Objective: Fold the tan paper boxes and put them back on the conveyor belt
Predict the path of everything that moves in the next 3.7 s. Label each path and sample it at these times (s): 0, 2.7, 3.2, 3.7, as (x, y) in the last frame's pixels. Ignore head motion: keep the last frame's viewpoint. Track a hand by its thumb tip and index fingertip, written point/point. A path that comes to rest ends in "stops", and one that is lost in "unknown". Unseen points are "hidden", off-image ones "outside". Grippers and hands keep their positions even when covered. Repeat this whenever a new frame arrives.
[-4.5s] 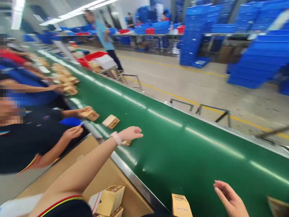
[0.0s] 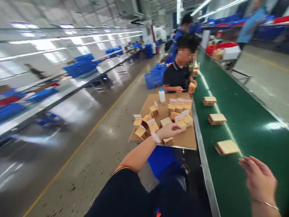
left hand: (181, 132)/(182, 132) (131, 77)/(132, 78) unknown
right hand: (243, 157)/(242, 157) (147, 96)/(148, 97) (163, 87)/(163, 87) (181, 78)/(181, 79)

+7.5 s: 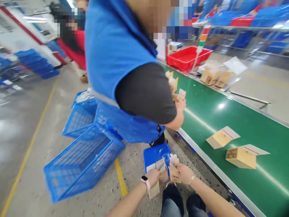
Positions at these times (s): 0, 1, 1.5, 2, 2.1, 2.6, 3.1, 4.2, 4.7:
tan paper box: hidden (234, 130) (234, 140) (234, 140) (234, 140) (234, 140) (234, 140) (234, 140) (252, 183)

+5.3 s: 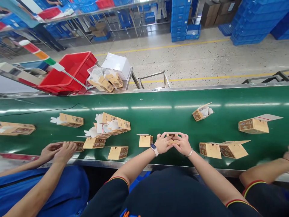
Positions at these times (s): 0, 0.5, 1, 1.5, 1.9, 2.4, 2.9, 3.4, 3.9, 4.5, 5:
tan paper box: (171, 139) (178, 140) (193, 135) (237, 121) stops
tan paper box: (202, 113) (202, 113) (216, 113) (168, 113) (169, 115) (176, 114) (182, 113) (188, 114) (211, 103) stops
tan paper box: hidden hidden hidden hidden (162, 122) (162, 122) (162, 122) (162, 122) (162, 122) (177, 111) (186, 109)
left hand: (172, 145)/(174, 140) (175, 137)/(174, 134) unknown
right hand: (171, 143)/(171, 143) (177, 138)/(182, 136) (216, 111)/(217, 111) (173, 109)/(174, 111) (171, 123)/(176, 113) (182, 121)/(181, 114) (183, 117)/(184, 119) (185, 118)/(188, 111) unknown

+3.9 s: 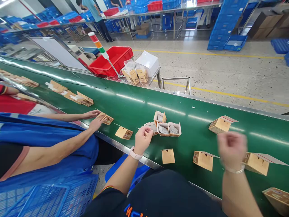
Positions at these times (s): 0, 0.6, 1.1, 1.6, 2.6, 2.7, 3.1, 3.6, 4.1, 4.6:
tan paper box: (174, 129) (190, 121) (199, 121) (220, 122) (248, 114) stops
tan paper box: (159, 118) (159, 118) (159, 118) (159, 118) (200, 127) (194, 120) (189, 116) (195, 117) (209, 119) (209, 119)
tan paper box: (151, 128) (151, 128) (151, 128) (151, 128) (151, 128) (151, 128) (151, 128) (151, 128) (221, 153) (181, 125)
left hand: (155, 131)/(153, 132) (165, 102)/(166, 101) (184, 130)/(189, 129) (198, 142)/(196, 138) (186, 136)/(189, 127) (186, 129)/(184, 120) (180, 122)/(183, 118) (191, 121)/(188, 115) (190, 155)/(201, 145) (176, 134)/(176, 127)

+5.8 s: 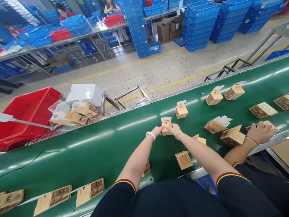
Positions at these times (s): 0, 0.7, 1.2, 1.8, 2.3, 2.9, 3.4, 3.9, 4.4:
tan paper box: (167, 127) (205, 115) stops
tan paper box: (216, 125) (222, 118) (218, 118) (139, 120) (151, 126) (159, 127) (164, 125) (178, 126) (178, 126)
tan paper box: (146, 168) (146, 168) (146, 168) (146, 168) (146, 168) (146, 168) (146, 168) (146, 168) (195, 133)
left hand: (165, 126)/(162, 132) (171, 125)/(166, 131) (170, 135)/(165, 138) (143, 130)/(138, 126) (154, 131)/(156, 128) (157, 125)/(152, 123) (165, 123)/(161, 124) (163, 123)/(159, 123) (147, 153)/(145, 150)
right hand: (163, 127)/(169, 129) (227, 89)/(228, 89) (212, 114)/(215, 115) (151, 118)/(152, 122) (157, 131)/(155, 128) (161, 124)/(163, 122) (164, 123)/(168, 121) (202, 128)/(203, 124) (192, 136)/(196, 130)

